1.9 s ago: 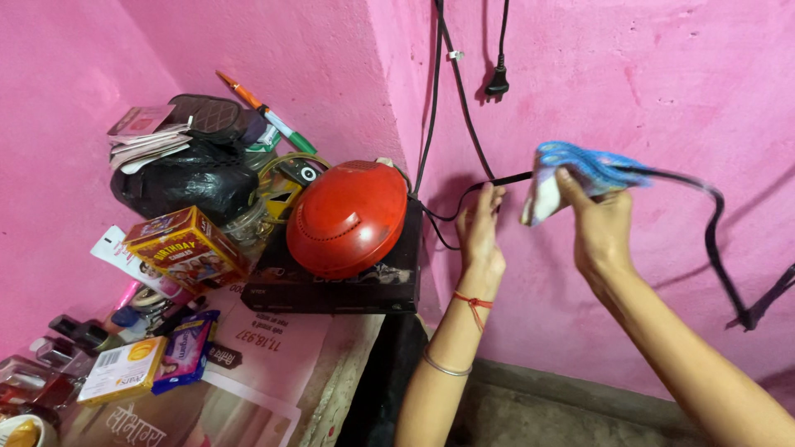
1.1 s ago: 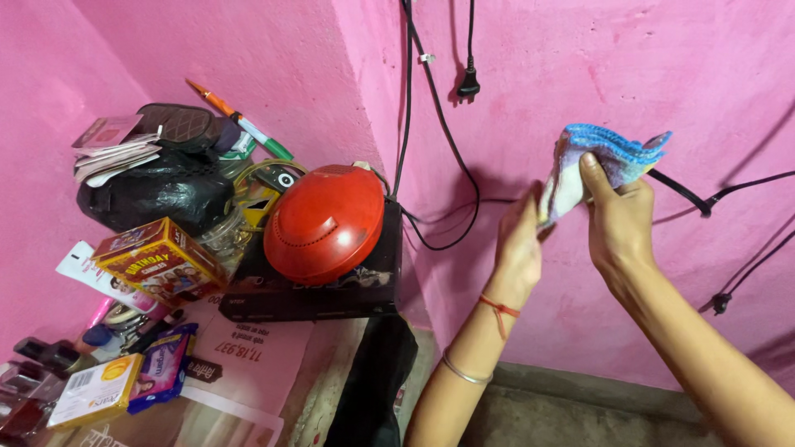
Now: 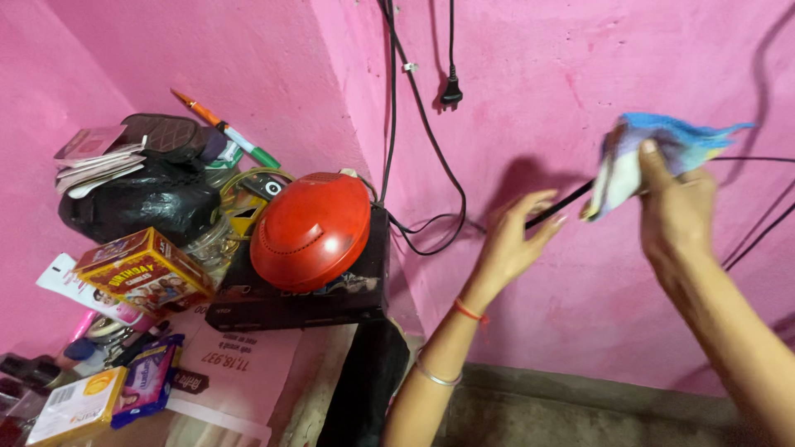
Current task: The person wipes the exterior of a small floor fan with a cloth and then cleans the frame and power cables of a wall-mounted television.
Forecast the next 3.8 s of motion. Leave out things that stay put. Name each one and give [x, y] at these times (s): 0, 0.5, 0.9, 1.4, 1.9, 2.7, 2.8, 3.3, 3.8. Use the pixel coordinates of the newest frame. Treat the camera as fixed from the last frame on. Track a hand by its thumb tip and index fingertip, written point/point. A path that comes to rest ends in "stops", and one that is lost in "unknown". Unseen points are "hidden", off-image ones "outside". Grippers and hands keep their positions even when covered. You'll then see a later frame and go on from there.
blue multicoloured cloth: [648, 151] [640, 155] [681, 134] [659, 136] [671, 126] [697, 93] [689, 94] outside outside
long flat black cable: [565, 202] [580, 192] [578, 198] [594, 174] [599, 198] [616, 187] [613, 168] [667, 127] [595, 99]
left hand: [561, 220]/[551, 199] [602, 197]/[592, 188] [529, 234]/[533, 226] [598, 183]/[605, 176] [587, 211]/[590, 216] [609, 199]/[604, 170] [648, 170]/[650, 159] [631, 171]/[640, 183] [604, 146]/[618, 138]
right hand: [645, 147]/[635, 138] [642, 145]/[627, 146] [685, 122]/[674, 125] [652, 128]/[647, 126] [667, 120]/[662, 119] [696, 88]/[686, 85] [692, 84]/[682, 84] outside outside

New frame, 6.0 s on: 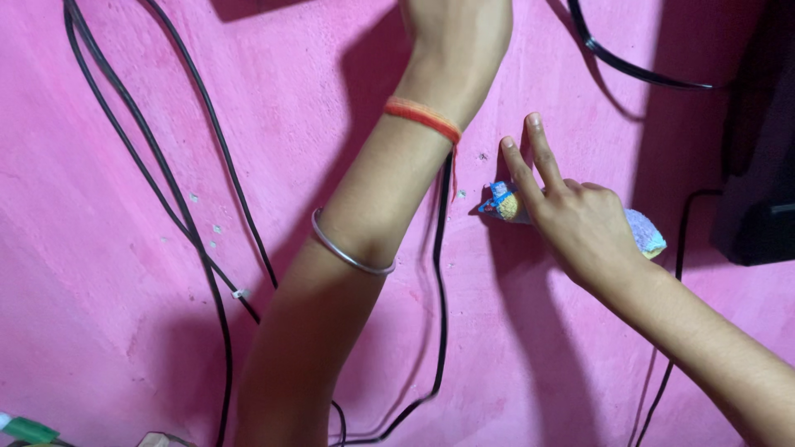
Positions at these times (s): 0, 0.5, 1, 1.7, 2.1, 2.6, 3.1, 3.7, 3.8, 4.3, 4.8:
blue multicoloured cloth: [512, 205] [507, 212] [530, 227] [646, 329] [614, 344] [572, 335] [598, 276] [573, 260] [554, 271] [594, 223] [616, 129]
long flat black cable: [442, 217] [432, 309] [437, 118] [412, 214] stops
thin black television power cord with plug: [679, 261] [679, 261] [679, 261] [657, 279] [569, 236] [504, 219] [498, 219] [489, 235] [483, 228] [470, 199] [520, 230]
left hand: outside/[479, 1] [505, 2]/[500, 18] [556, 55]/[550, 48] [630, 294]/[614, 266] [572, 235]/[589, 238] [505, 229]/[514, 206] [500, 230]/[512, 207] [531, 240]/[518, 232] [521, 238]/[506, 229] [482, 204]/[491, 211] [520, 240]/[535, 228]
right hand: [565, 208]/[514, 137] [558, 213]/[510, 144] [542, 247]/[529, 181] [627, 328]/[653, 295] [596, 324]/[595, 314] [603, 291]/[560, 300] [616, 267]/[601, 251] [650, 261]/[598, 228] [668, 261]/[586, 225] [621, 222]/[603, 214] [643, 114]/[607, 103]

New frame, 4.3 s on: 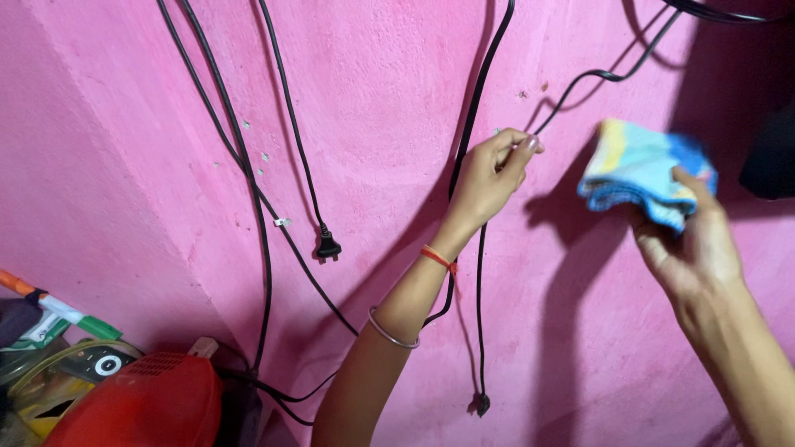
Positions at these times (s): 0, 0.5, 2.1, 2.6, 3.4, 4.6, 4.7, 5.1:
blue multicoloured cloth: [643, 171] [685, 73] [678, 26] [670, 47] [689, 8] [665, 20] [691, 1] outside
thin black television power cord with plug: [534, 134] [579, 165] [574, 120] [581, 119] [578, 121] [608, 110] [614, 121] [635, 108]
left hand: [537, 147]/[543, 155] [570, 182]/[585, 174] [577, 133]/[573, 136] [578, 131]/[575, 126] [569, 130]/[564, 131] [596, 126]/[603, 114] [602, 133]/[611, 122] [614, 122]/[622, 110]
right hand: [672, 170]/[653, 164] [716, 56]/[679, 45] outside outside/[694, 2] outside [671, 6]/[663, 10] outside outside

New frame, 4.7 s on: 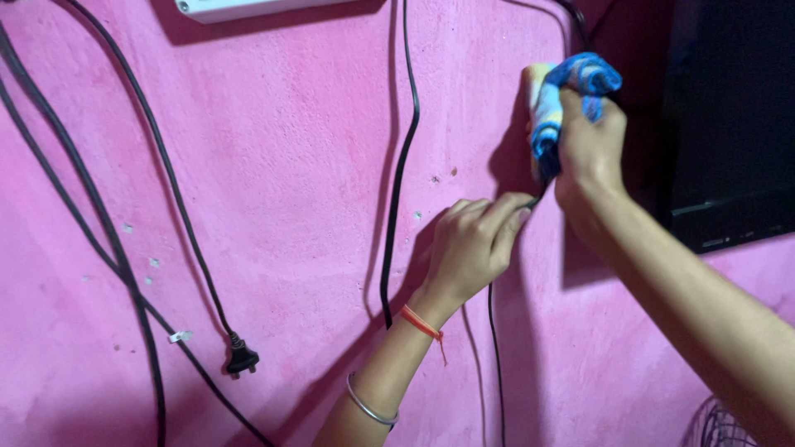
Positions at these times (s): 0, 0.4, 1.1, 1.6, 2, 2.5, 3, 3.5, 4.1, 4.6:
blue multicoloured cloth: [562, 102] [580, 81] [579, 151] [597, 180] [599, 200] [525, 272] [462, 346] [483, 331] [532, 271] [497, 299]
thin black television power cord with plug: [534, 201] [540, 190] [548, 200] [541, 235] [556, 291] [499, 348] [443, 419] [452, 387] [493, 359] [461, 357]
left hand: [523, 211]/[528, 201] [531, 200]/[534, 190] [552, 204]/[548, 192] [544, 252]/[538, 247] [561, 313]/[557, 304] [508, 348]/[508, 357] [462, 405]/[463, 410] [458, 387]/[462, 381] [485, 383]/[495, 378] [472, 358]/[476, 367]
right hand: [565, 88]/[551, 100] [588, 68]/[570, 75] [581, 143]/[564, 142] [604, 172]/[583, 172] [603, 195]/[585, 199] [521, 272]/[508, 262] [459, 344]/[450, 338] [482, 339]/[473, 325] [529, 276]/[525, 257] [492, 296]/[484, 282]

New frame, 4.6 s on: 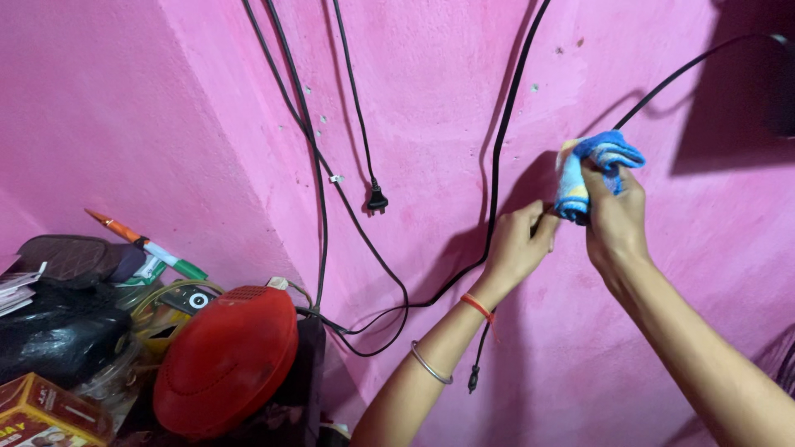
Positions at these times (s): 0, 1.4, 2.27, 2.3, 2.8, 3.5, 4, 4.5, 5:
blue multicoloured cloth: [591, 169] [626, 215] [568, 245] [566, 244] [602, 206] [594, 196] [553, 227] [553, 220] [564, 207]
thin black television power cord with plug: [547, 212] [576, 264] [529, 283] [528, 282] [551, 266] [548, 251] [520, 267] [521, 277] [527, 275]
left hand: [556, 213]/[558, 223] [584, 271]/[585, 270] [540, 283]/[543, 285] [538, 284]/[542, 284] [540, 287]/[549, 295] [538, 271]/[548, 285] [530, 267]/[538, 277] [520, 285]/[531, 295] [517, 298]/[528, 311]
right hand: [587, 166]/[583, 154] [622, 213]/[607, 198] [567, 245]/[556, 234] [565, 246]/[554, 235] [598, 204]/[582, 192] [590, 190]/[575, 187] [547, 228]/[545, 221] [546, 224]/[540, 217] [560, 204]/[551, 198]

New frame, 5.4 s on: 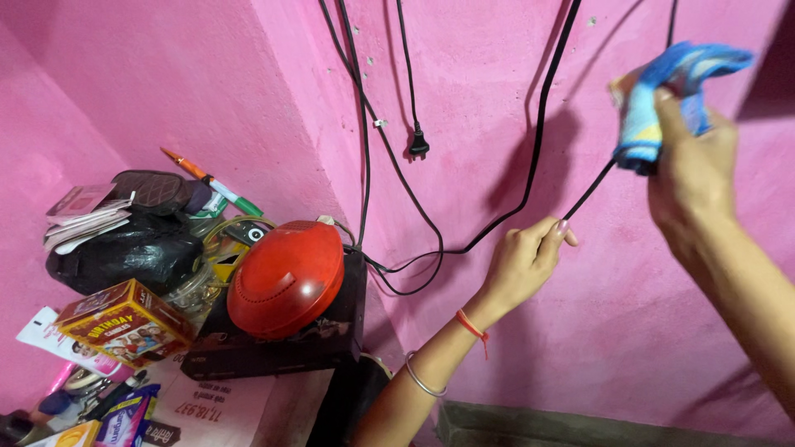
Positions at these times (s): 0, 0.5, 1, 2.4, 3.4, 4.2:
blue multicoloured cloth: [665, 99] [599, 154] [693, 92] [696, 119] [615, 263] [630, 295]
thin black television power cord with plug: [590, 190] [562, 198] [592, 186] [611, 195] [564, 151] [545, 149]
left hand: [563, 223]/[573, 239] [573, 207]/[581, 207] [550, 220]/[556, 241] [579, 224]/[581, 254] [581, 201]/[631, 193] [559, 193]/[588, 216]
right hand: [660, 93]/[647, 88] [598, 157]/[590, 154] [674, 103]/[675, 93] [686, 124]/[669, 122] [639, 297]/[636, 268] [623, 305]/[632, 311]

